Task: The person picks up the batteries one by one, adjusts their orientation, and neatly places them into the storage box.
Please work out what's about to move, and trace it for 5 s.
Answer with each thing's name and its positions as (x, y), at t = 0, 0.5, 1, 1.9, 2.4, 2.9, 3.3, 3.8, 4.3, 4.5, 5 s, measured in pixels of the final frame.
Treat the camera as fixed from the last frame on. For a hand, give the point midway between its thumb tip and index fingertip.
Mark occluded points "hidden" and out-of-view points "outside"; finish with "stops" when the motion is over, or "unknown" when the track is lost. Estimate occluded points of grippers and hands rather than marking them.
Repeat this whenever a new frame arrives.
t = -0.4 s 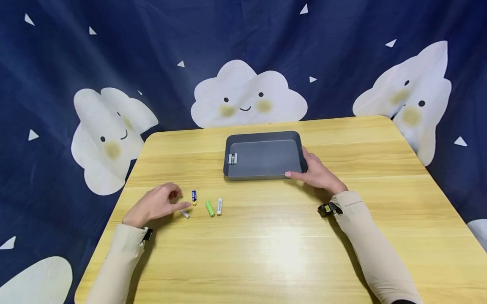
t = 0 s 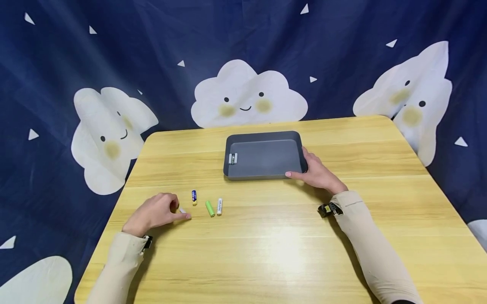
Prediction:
small light gray battery: (183, 212) (183, 210) (186, 188) (217, 155) (227, 151) (235, 153) (237, 156) stops
left hand: (179, 216) (180, 215) (184, 192) (215, 157) (225, 152) (233, 155) (235, 158) (236, 159) (236, 159) (237, 158) (225, 151)

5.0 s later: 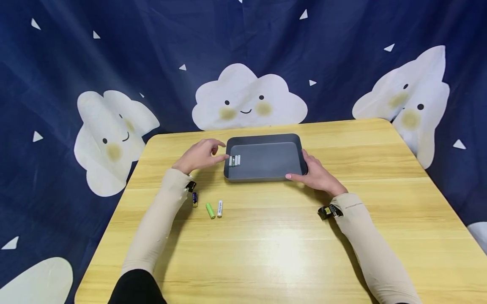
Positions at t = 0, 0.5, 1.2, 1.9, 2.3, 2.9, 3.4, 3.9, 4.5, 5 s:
blue and gold battery: (195, 199) (195, 199) (195, 198) (197, 196) (198, 196) (197, 193) (210, 172) (224, 157) (233, 154) (240, 157)
left hand: (225, 153) (202, 174) (192, 201) (194, 200) (198, 200) (195, 196) (207, 176) (223, 161) (232, 157) (239, 158)

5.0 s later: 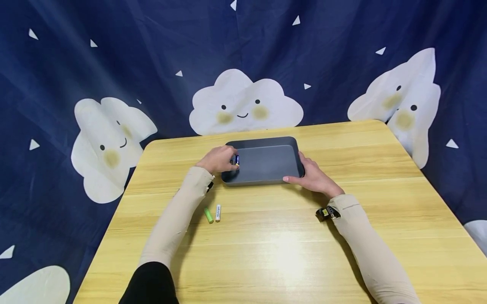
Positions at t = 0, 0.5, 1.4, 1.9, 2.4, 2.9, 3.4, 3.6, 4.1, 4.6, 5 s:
white battery with blue lettering: (218, 213) (218, 213) (218, 213) (218, 213) (218, 212) (218, 211) (218, 211) (218, 210) (220, 192) (227, 172) (228, 167)
left hand: (236, 162) (238, 165) (222, 167) (214, 198) (217, 214) (217, 215) (216, 215) (216, 214) (218, 197) (225, 175) (227, 171)

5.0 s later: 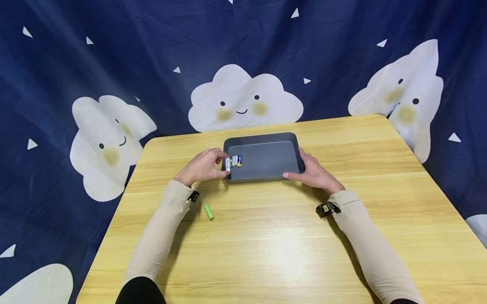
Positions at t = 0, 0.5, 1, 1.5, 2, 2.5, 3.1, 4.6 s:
white battery with blue lettering: (228, 165) (229, 161) (234, 157) (240, 157) (243, 160) stops
left hand: (226, 168) (227, 164) (234, 159) (239, 159) (242, 163) (240, 159) (213, 176) (206, 212)

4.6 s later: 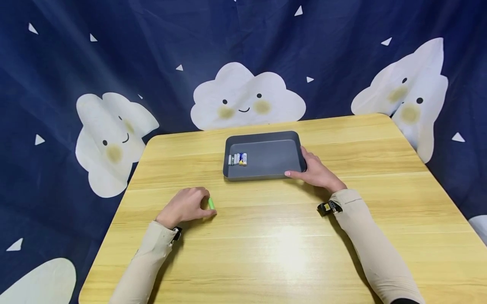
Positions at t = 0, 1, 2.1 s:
green battery: (211, 203) (230, 161) (248, 157)
left hand: (208, 210) (228, 165) (246, 160)

